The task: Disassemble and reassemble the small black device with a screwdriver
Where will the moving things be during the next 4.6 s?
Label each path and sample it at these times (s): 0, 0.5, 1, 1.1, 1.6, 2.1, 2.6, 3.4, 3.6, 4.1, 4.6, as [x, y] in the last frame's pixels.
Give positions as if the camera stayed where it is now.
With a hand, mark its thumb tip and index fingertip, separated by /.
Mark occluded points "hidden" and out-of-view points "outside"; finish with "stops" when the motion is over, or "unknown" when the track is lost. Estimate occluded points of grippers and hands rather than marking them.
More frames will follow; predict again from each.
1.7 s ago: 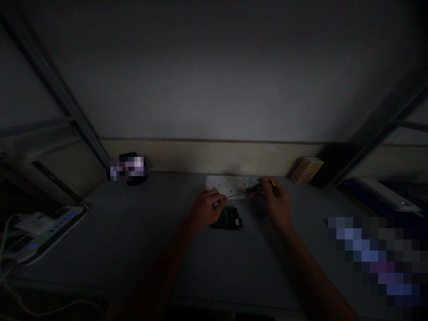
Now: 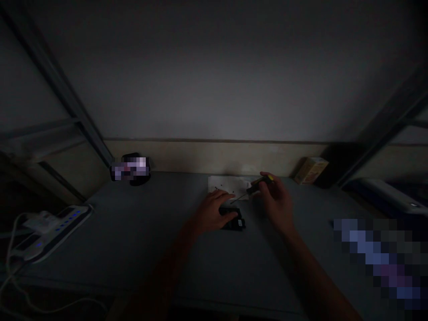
left hand: [236, 214]/[237, 197] [238, 232]/[242, 204] [238, 232]/[242, 213] [238, 232]/[242, 213] [239, 230]/[241, 214] [240, 231]/[243, 213] [240, 232]/[242, 214] [243, 230]/[244, 210] stops
right hand: [260, 182]/[260, 173] [261, 182]/[261, 175] [251, 189]/[251, 180] [250, 189]/[251, 181] [248, 190]/[248, 181] [247, 190]/[247, 181] [246, 192]/[243, 183] [242, 186]/[250, 185] [252, 179]/[240, 178] [249, 184]/[245, 185] [252, 181]/[250, 183]

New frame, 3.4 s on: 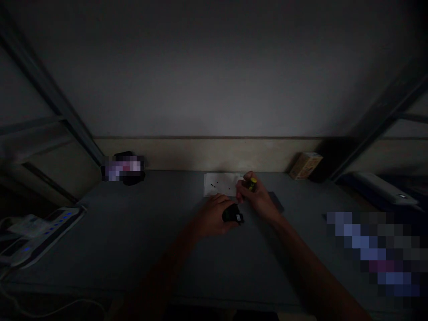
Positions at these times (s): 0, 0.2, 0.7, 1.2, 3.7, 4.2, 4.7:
right hand: [238, 183]/[245, 181] [247, 175]/[236, 175] [244, 181]/[240, 182] [248, 178]/[246, 180] [249, 179]/[250, 183] [253, 175]/[247, 183] [252, 174]/[242, 176]

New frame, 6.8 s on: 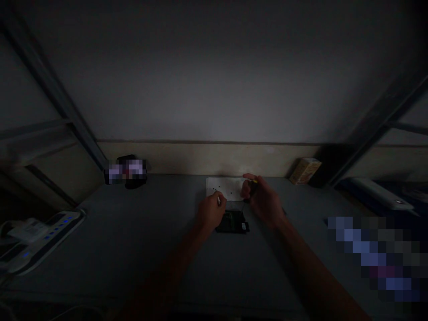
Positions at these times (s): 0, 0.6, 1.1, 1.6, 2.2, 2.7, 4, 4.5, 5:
black screwdriver with yellow cap: [251, 193] [254, 193] [251, 196] [250, 195] [250, 195] [252, 194] [254, 192] [256, 189] [250, 183]
right hand: [257, 176]/[247, 178] [262, 174]/[250, 178] [255, 179]/[253, 183] [257, 180]/[253, 182] [257, 180]/[249, 185] [253, 178]/[251, 185] [259, 175]/[251, 183] [266, 173]/[255, 179] [258, 175]/[252, 177]

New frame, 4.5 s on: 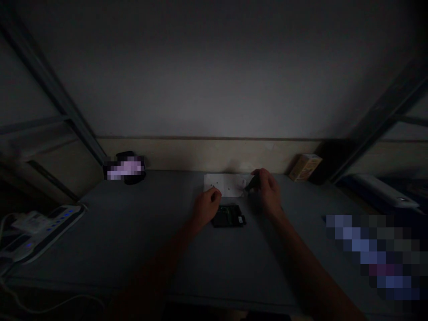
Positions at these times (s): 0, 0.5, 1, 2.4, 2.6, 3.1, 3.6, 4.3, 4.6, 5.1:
black screwdriver with yellow cap: [251, 185] [246, 179] [245, 178] [246, 180] [247, 180] [248, 181] [246, 181] [246, 182] [246, 183] [239, 188]
tiny black screw: [228, 188] [228, 188] [219, 188] [221, 192] [221, 193] [221, 195] [221, 195] [222, 196] hidden hidden
left hand: [218, 194]/[221, 197] [216, 193]/[220, 196] [218, 191]/[219, 186] [222, 194]/[222, 196] [222, 195]/[221, 197] [222, 196]/[221, 199] [221, 197]/[223, 199] [222, 196]/[224, 196] [215, 195]/[219, 194] [214, 194]/[217, 194]
right hand: [261, 169]/[251, 176] [254, 171]/[249, 174] [257, 169]/[249, 172] [258, 168]/[250, 175] [259, 168]/[250, 176] [260, 169]/[251, 175] [257, 169]/[250, 176] [257, 169]/[249, 176] [256, 170]/[249, 177] [245, 174]/[240, 182]

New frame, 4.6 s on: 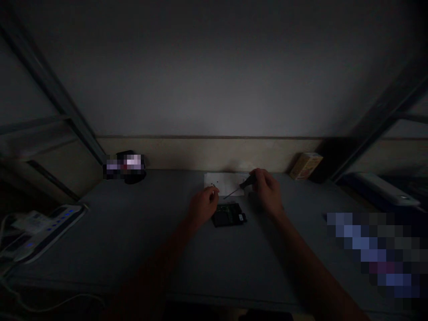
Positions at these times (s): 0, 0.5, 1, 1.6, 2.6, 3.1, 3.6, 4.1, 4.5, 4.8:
black screwdriver with yellow cap: [247, 182] [239, 187] [238, 187] [223, 186] [231, 187] stops
right hand: [257, 169]/[249, 176] [246, 173]/[241, 181] [243, 175]/[239, 182] [221, 176]/[216, 178] [231, 173]/[233, 177] [230, 173]/[225, 178] [228, 175]/[231, 182] [234, 170]/[227, 178] [233, 170]/[226, 178] [231, 174]/[233, 179]

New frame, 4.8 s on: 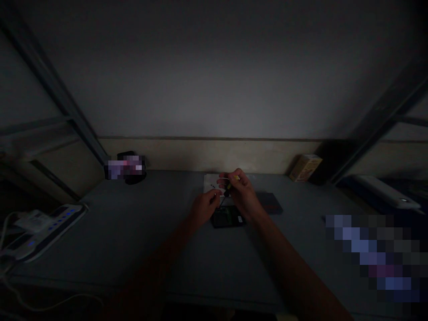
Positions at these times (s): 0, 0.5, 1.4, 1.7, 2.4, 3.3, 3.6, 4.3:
right hand: [230, 176]/[232, 180] [236, 170]/[229, 176] [234, 170]/[226, 176] [230, 174]/[229, 176] [233, 172]/[227, 178] [231, 175]/[228, 178] [236, 170]/[227, 172] [236, 170]/[229, 173]

